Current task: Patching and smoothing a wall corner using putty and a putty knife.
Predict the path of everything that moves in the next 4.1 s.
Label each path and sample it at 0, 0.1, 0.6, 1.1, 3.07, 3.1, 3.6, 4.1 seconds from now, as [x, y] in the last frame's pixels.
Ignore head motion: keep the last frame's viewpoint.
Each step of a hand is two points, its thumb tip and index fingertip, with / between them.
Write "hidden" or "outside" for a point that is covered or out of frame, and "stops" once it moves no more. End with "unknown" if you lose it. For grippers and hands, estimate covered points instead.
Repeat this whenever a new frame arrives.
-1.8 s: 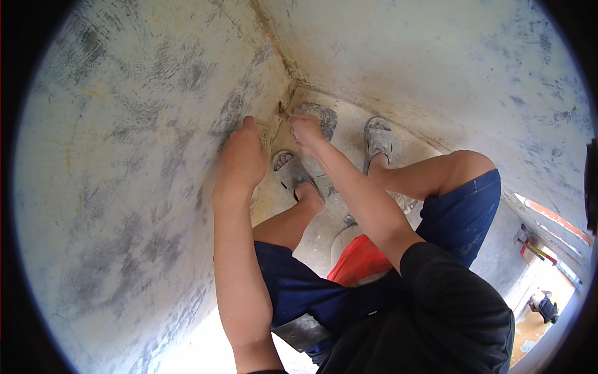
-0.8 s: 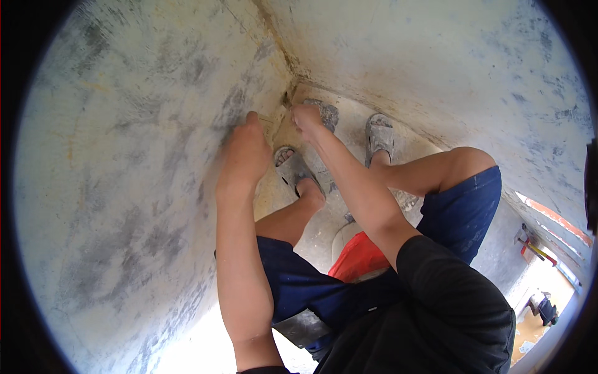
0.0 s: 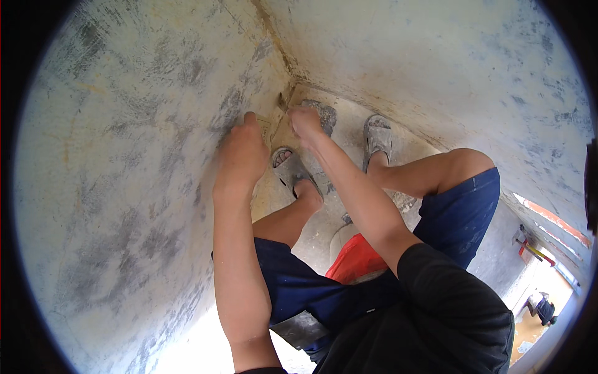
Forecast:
small putty knife with wooden handle: [285, 107] [292, 103] [292, 101] [298, 100] [295, 104] [293, 105] [291, 106] [289, 110]
right hand: [289, 113]/[286, 113] [293, 107]/[291, 109] [295, 108]/[295, 112] [300, 105]/[303, 109] [291, 116]/[289, 108] [291, 114]/[289, 107] [292, 118]/[288, 105] [289, 121]/[285, 110]

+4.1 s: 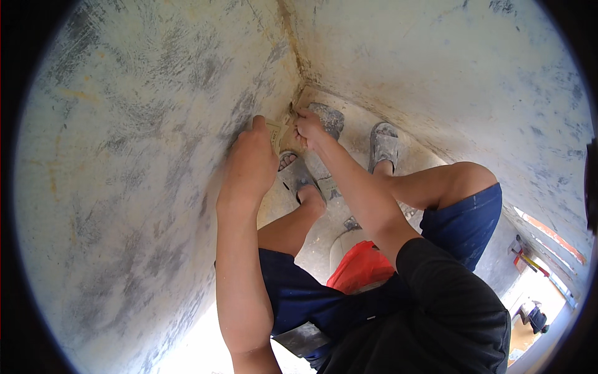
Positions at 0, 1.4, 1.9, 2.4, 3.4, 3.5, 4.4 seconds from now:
small putty knife with wooden handle: [294, 112] [298, 106] [310, 99] [298, 104] [294, 106] [298, 99] [303, 98]
beige printed sandpaper sheet: [274, 135] [281, 131] [293, 123] [280, 129] [277, 133] [281, 126] [289, 128]
left hand: [264, 136]/[260, 134] [269, 142]/[266, 128] [282, 136]/[278, 122] [273, 145]/[263, 129] [268, 134]/[264, 130] [277, 146]/[268, 129] [286, 150]/[274, 129]
right hand: [293, 123]/[290, 112] [300, 116]/[292, 112] [308, 105]/[303, 108] [298, 111]/[294, 111] [296, 114]/[287, 111] [301, 109]/[292, 105] [301, 106]/[296, 109]

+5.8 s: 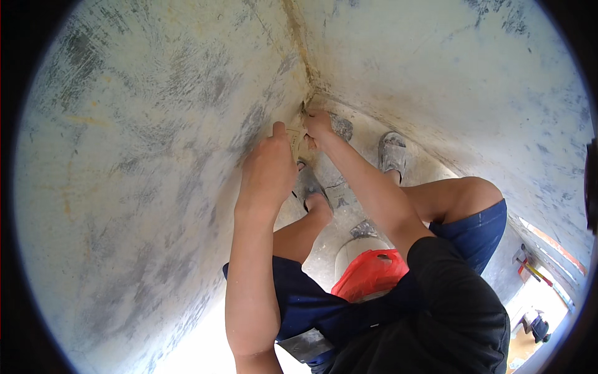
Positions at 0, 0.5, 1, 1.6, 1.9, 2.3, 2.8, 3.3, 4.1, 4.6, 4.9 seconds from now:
small putty knife with wooden handle: [305, 111] [306, 107] [310, 109] [311, 102] [314, 97] [299, 112] [307, 106] [312, 98] [310, 106] [308, 102] [315, 100]
left hand: [287, 138]/[279, 136] [297, 160]/[283, 137] [293, 161]/[280, 142] [289, 160]/[281, 141] [289, 154]/[284, 137] [274, 164]/[269, 148] [283, 144]/[277, 143] [290, 162]/[281, 142] [288, 164]/[281, 146] [288, 165]/[276, 148] [291, 146]/[284, 142]

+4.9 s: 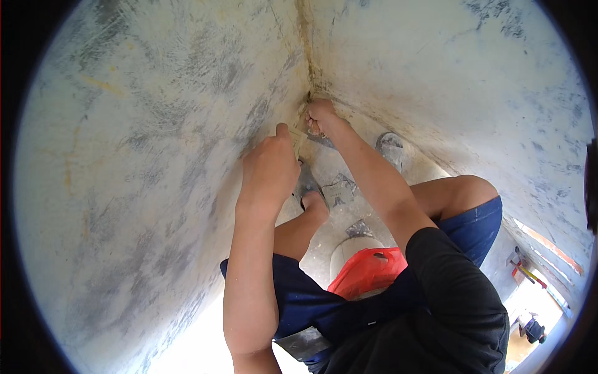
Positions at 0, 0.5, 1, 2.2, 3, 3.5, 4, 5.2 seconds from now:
small putty knife with wooden handle: [309, 100] [318, 95] [313, 167] [291, 133] [290, 138] [291, 134] [284, 140] [289, 133]
beige printed sandpaper sheet: [296, 141] [302, 143] [272, 193] [267, 207] [264, 209] [265, 207] [262, 210] [264, 204]
left hand: [288, 143]/[281, 139] [287, 146]/[284, 139] [259, 179]/[260, 172] [264, 189]/[256, 186] [257, 191]/[251, 188] [257, 188]/[251, 185] [254, 193]/[248, 190] [258, 187]/[251, 182]
right hand: [308, 110]/[306, 111] [313, 102]/[310, 103] [312, 168]/[313, 173] [294, 142]/[290, 146] [294, 148]/[294, 153] [292, 142]/[293, 146] [285, 145]/[286, 153] [292, 143]/[291, 148]

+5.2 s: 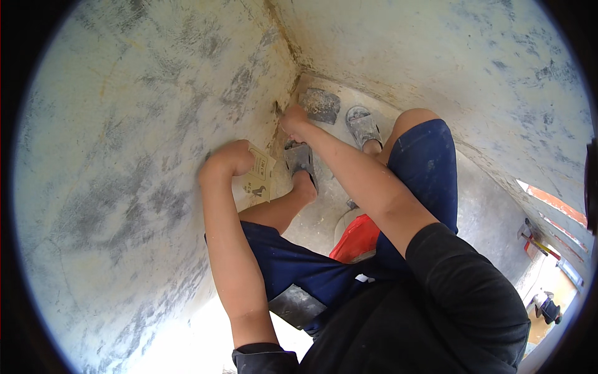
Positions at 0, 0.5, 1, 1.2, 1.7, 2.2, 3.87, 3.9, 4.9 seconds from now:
small putty knife with wooden handle: [279, 111] [278, 116] [279, 115] [277, 116] [278, 115] [278, 110] [282, 96] [284, 94] [287, 95]
beige printed sandpaper sheet: [258, 172] [257, 171] [257, 165] [254, 160] [254, 159] [255, 157] [256, 164] [257, 162] [260, 159]
left hand: [250, 155]/[245, 153] [247, 154]/[243, 152] [248, 151]/[243, 149] [248, 144]/[244, 142] [247, 141]/[245, 140] stops
right hand: [283, 120]/[283, 125] [280, 129]/[278, 120] [283, 125]/[283, 121] [285, 124]/[283, 119] [284, 121]/[288, 121] [282, 118]/[292, 113] [294, 94]/[296, 101] stops

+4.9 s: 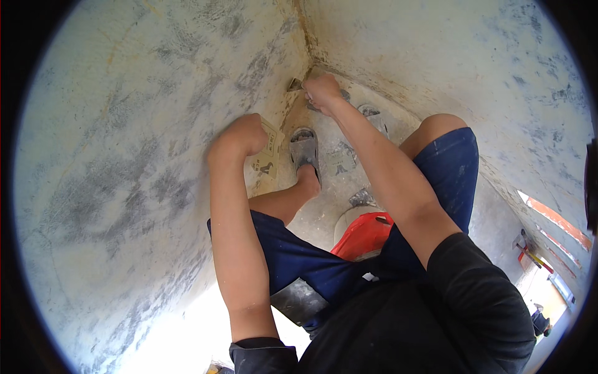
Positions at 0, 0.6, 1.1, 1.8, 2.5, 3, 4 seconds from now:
small putty knife with wooden handle: [298, 86] [294, 86] [293, 84] [288, 88] [314, 139] [337, 133] [311, 134]
beige printed sandpaper sheet: [267, 150] [264, 151] [265, 151] [263, 153] [277, 140] [310, 125] [299, 108]
left hand: [259, 129]/[255, 128] [258, 133]/[253, 133] [259, 132]/[254, 131] [248, 138]/[249, 133] [270, 122]/[268, 117] [309, 110]/[303, 107] [272, 95]/[288, 99]
right hand: [306, 83]/[309, 89] [301, 86]/[303, 91] [300, 84]/[302, 88] [296, 90]/[298, 97] [322, 143]/[326, 145] [322, 150]/[314, 123] [314, 109]/[310, 118]

